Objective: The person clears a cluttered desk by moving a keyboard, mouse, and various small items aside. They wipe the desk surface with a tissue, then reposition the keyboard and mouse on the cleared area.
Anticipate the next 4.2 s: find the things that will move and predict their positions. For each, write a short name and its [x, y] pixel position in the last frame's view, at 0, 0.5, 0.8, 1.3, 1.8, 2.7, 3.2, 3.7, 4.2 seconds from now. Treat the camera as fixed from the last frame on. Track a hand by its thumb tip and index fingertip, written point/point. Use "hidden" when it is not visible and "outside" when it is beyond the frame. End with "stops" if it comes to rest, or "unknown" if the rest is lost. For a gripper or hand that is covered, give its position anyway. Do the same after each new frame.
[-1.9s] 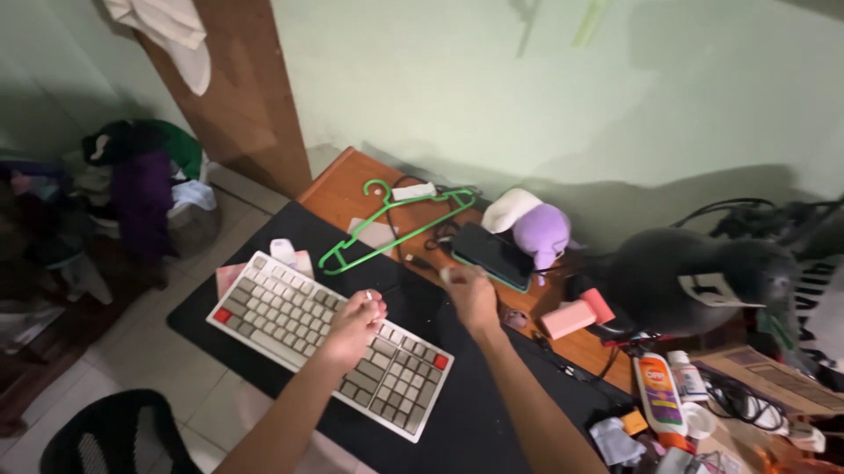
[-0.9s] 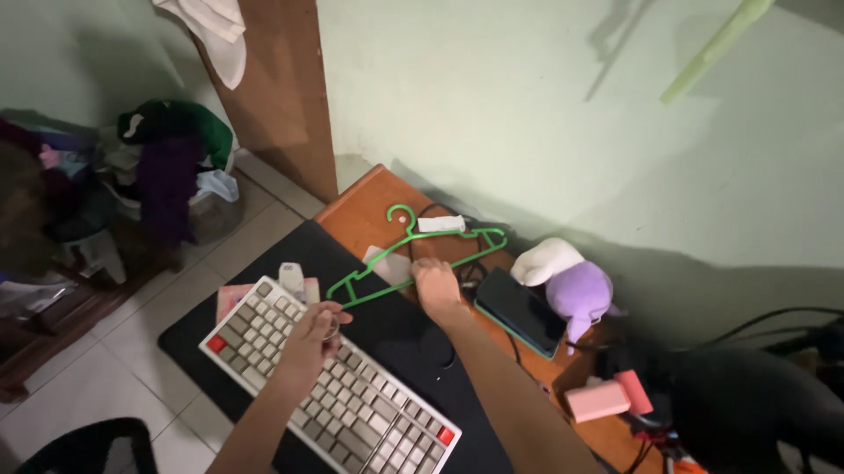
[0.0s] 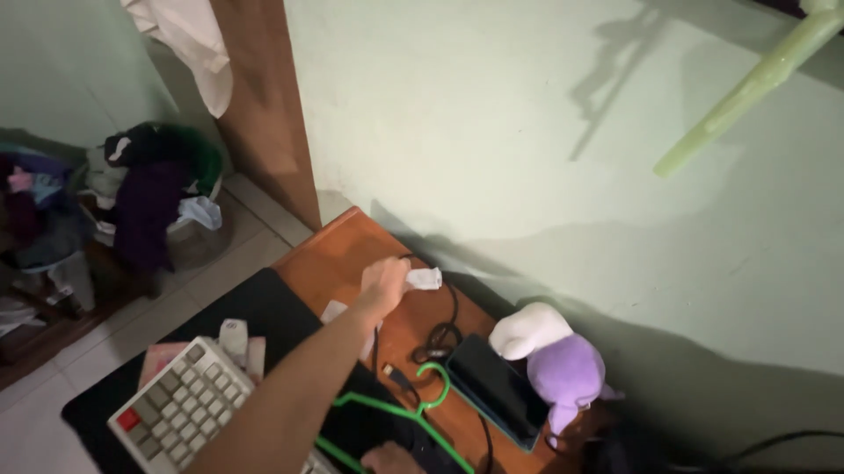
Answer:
white sheet of paper: [422, 279] [435, 259] [451, 293] [425, 329] [416, 342] [405, 395] [414, 422] [415, 418] [427, 404]
left hand: [411, 282]/[406, 272] [425, 267]/[423, 267] [436, 313]/[436, 316] [399, 341]/[409, 342] [394, 376]/[390, 375] [357, 390]/[375, 388] [356, 407]/[374, 399] [354, 412]/[369, 404] [358, 404]/[364, 404]
right hand: [369, 469]/[370, 459] [419, 380]/[420, 367] [447, 316]/[450, 306] [448, 342]/[431, 340] [424, 354]/[426, 352] [444, 400]/[434, 400] [452, 403]/[441, 392] [457, 415]/[439, 407] [476, 415]/[466, 417]

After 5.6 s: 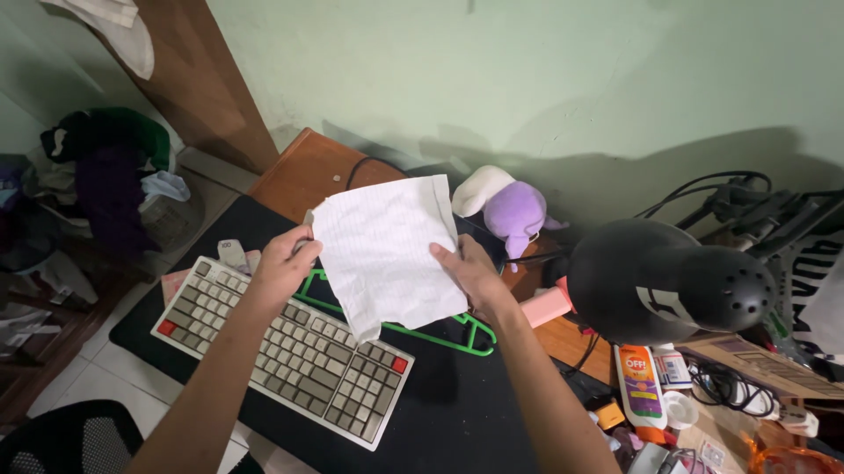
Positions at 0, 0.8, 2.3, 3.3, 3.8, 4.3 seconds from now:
white sheet of paper: [389, 254] [390, 262] [393, 256] [445, 263] [434, 263] [399, 236]
translucent plastic wrapper: [313, 215] [313, 215] [313, 215] [341, 228] [332, 168] [355, 204]
left hand: [320, 246]/[325, 249] [318, 268]/[323, 269] [404, 301]/[389, 258] [339, 241]/[334, 212] [316, 176]/[318, 168] [377, 247]/[384, 239]
right hand: [443, 238]/[440, 251] [447, 262]/[446, 245] [400, 263]/[385, 254] [458, 257]/[438, 263] [447, 252]/[423, 259] [418, 232]/[388, 232]

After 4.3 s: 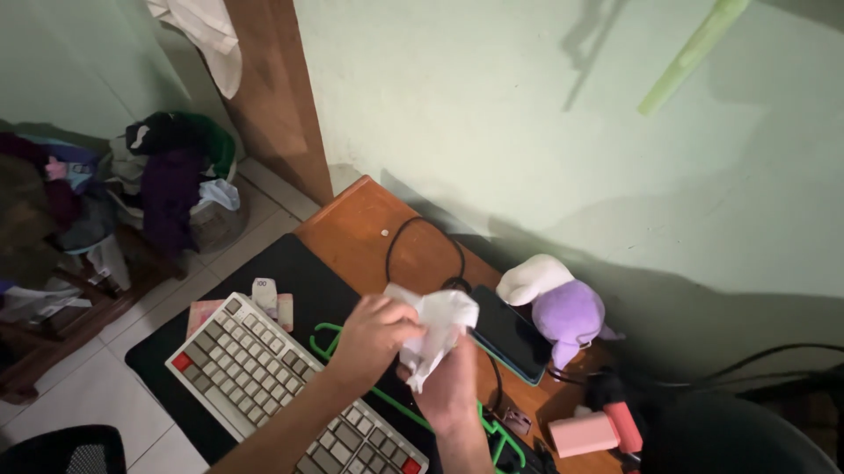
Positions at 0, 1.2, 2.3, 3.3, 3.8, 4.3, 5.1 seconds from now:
white sheet of paper: [439, 329] [424, 348] [398, 368] [376, 466] outside outside [372, 465]
black smartphone in green case: [509, 334] [509, 334] [509, 334] [509, 334] [509, 334] [482, 316] [492, 365]
left hand: [414, 341]/[423, 334] [409, 330]/[424, 327] [413, 351]/[431, 349] [379, 427]/[381, 438] [395, 464]/outside [347, 438]/[359, 442] [377, 424]/[382, 439]
right hand: [459, 326]/[426, 317] [407, 342]/[416, 335] [433, 343]/[430, 339] outside outside/[554, 469] [479, 353]/[507, 308] [464, 367]/[516, 350]

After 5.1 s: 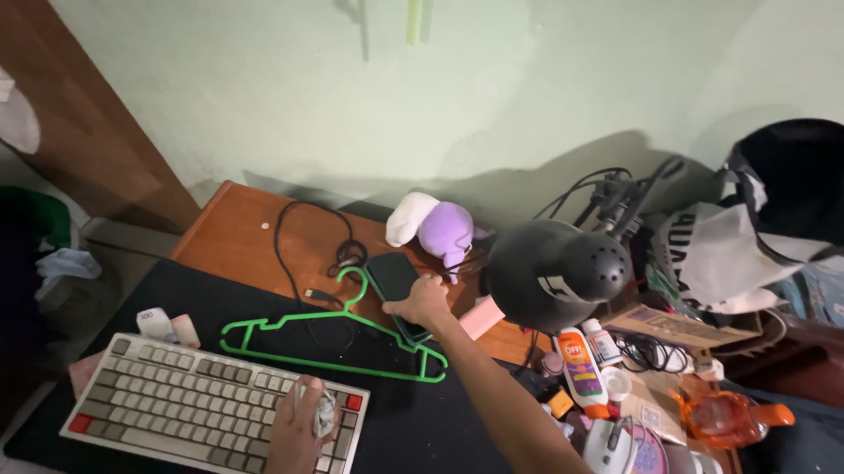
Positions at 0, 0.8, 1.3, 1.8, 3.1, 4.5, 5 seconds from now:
green plastic hanger: [335, 338] [335, 338] [325, 339] [333, 338] [385, 253] [343, 332] [343, 332]
white sheet of paper: [323, 413] [357, 440] [348, 449] [315, 448] outside [128, 399] [160, 384]
black smartphone in green case: [401, 295] [524, 386] [532, 397] stops
black USB cable: [350, 254] [350, 254] [350, 254] [350, 254] [284, 437] [190, 428] [191, 423]
left hand: [315, 379]/[325, 391] [354, 402]/[360, 415] [342, 412]/[350, 423] [303, 411]/[318, 425] [178, 460]/[197, 443] [152, 392]/[123, 381] unknown
right hand: [385, 310]/[424, 281] [494, 392]/[553, 398] [399, 362]/[402, 339] [397, 348]/[403, 331] [438, 318]/[437, 324] [516, 365]/[512, 369] [772, 340]/[777, 343]

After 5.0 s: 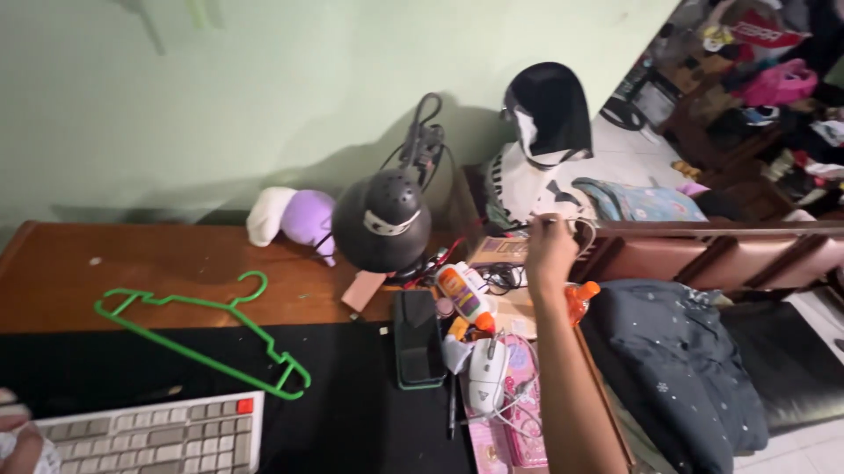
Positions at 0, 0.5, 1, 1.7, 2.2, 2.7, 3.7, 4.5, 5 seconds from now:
green plastic hanger: [211, 329] [211, 329] [211, 329] [241, 331] [510, 386] [560, 359] [520, 315] stops
white sheet of paper: outside [31, 440] [98, 448] outside outside outside outside outside outside
right hand: [536, 218]/[540, 220] [529, 199]/[538, 206] [417, 280]/[420, 279] [308, 377]/[314, 362] [566, 462]/[560, 452] [576, 425]/[576, 417] [356, 435]/[357, 405] [270, 399]/[270, 413] [281, 390]/[282, 416]

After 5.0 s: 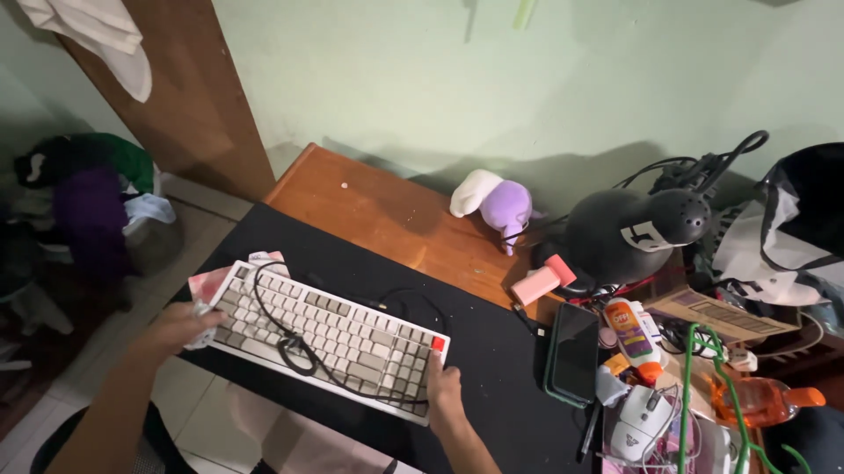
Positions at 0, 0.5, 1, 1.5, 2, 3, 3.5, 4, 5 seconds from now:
white sheet of paper: [202, 329] [250, 331] [267, 331] [191, 343] [130, 367] hidden hidden hidden [322, 427]
black USB cable: [297, 353] [358, 351] [360, 367] [342, 348] stops
white and grey keyboard: [323, 341] [373, 342] [384, 353] [364, 333] stops
pink and purple banknotes: [244, 273] [244, 273] [244, 273] [244, 273] [197, 257] [330, 229] [647, 327] [678, 360] [676, 382]
left hand: [224, 316]/[226, 319] [269, 319]/[276, 322] [281, 322]/[282, 328] [203, 326]/[207, 327] [135, 348]/[145, 349] unknown
right hand: [436, 349]/[425, 370] [488, 357]/[482, 374] [478, 370]/[497, 389] [400, 326]/[407, 304] [200, 269]/[204, 246] [345, 229]/[351, 209] [654, 329]/[667, 313] [680, 357]/[689, 360] [676, 367]/[688, 373]

